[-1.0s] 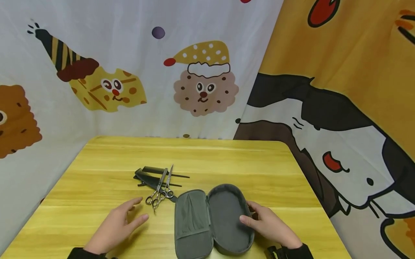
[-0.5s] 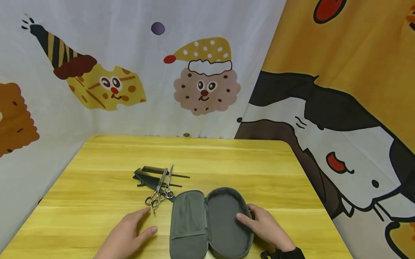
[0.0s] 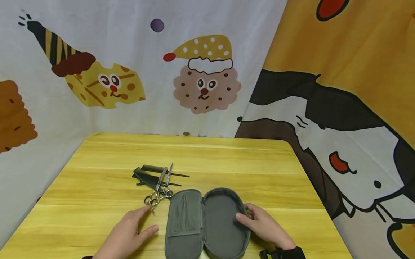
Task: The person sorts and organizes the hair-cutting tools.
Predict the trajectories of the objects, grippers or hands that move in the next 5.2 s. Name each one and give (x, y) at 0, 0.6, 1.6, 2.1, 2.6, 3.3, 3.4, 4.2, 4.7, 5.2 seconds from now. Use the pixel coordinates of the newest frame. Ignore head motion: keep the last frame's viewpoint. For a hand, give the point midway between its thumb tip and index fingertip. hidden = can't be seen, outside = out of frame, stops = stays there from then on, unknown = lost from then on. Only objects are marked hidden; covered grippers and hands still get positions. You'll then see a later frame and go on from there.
wide black handled comb: (152, 181) (152, 181) (152, 182) (140, 183) (119, 180) (191, 199) (192, 199) (198, 191) (209, 186) (224, 185)
black tail comb: (157, 181) (157, 181) (158, 181) (146, 181) (143, 182) stops
left hand: (156, 218) (154, 200) (153, 184) (134, 180) (122, 180) (192, 201) (193, 199) (174, 202) (178, 199) (177, 196)
right hand: (239, 213) (239, 212) (239, 211) (239, 209) (244, 202) (207, 226) (208, 228) (210, 216) (225, 205) (242, 200)

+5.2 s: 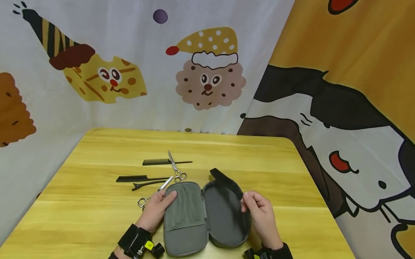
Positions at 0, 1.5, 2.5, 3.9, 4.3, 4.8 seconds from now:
wide black handled comb: (228, 184) (224, 202) (225, 202) (223, 199) (225, 203) (225, 203)
right hand: (247, 199) (230, 225) (235, 234) (224, 226) (235, 200) (238, 201)

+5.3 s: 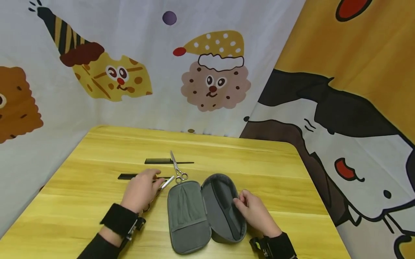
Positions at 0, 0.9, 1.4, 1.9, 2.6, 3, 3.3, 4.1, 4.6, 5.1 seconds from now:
black tail comb: (168, 162) (170, 164) (162, 163) (152, 152) (203, 193) (205, 198) (202, 196) (207, 193) (207, 192) (222, 186)
left hand: (163, 178) (156, 167) (149, 163) (134, 157) (188, 192) (191, 196) (185, 196) (175, 194) (177, 199) (176, 199)
right hand: (239, 203) (241, 203) (241, 203) (240, 204) (232, 207) (231, 206) (234, 203) (236, 201) (237, 200) (251, 197)

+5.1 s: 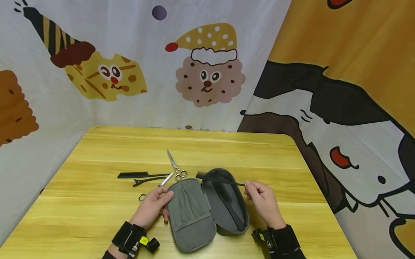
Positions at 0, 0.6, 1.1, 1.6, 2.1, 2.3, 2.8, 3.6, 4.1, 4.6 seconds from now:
black tail comb: (220, 181) (213, 185) (224, 194) (220, 197) (217, 199) stops
right hand: (249, 190) (238, 202) (255, 216) (236, 221) (230, 220) (230, 221) (232, 221) (231, 220) stops

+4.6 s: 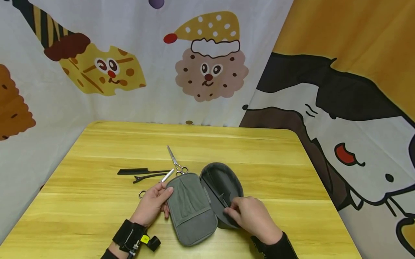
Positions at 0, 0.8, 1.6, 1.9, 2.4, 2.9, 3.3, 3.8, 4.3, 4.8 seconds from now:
right hand: (231, 215) (230, 211) (233, 198) (236, 192) (237, 189) (236, 190) (236, 190) (233, 192) (231, 193) (230, 193)

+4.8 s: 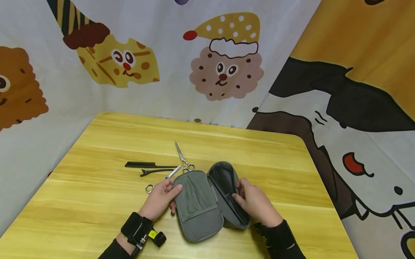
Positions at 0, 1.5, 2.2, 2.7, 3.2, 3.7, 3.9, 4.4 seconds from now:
silver thinning scissors: (167, 178) (167, 178) (167, 178) (167, 178) (167, 178) (163, 178) (162, 179) (161, 184)
left hand: (184, 188) (185, 186) (185, 184) (185, 185) (181, 182) (165, 175) (158, 177) (146, 178)

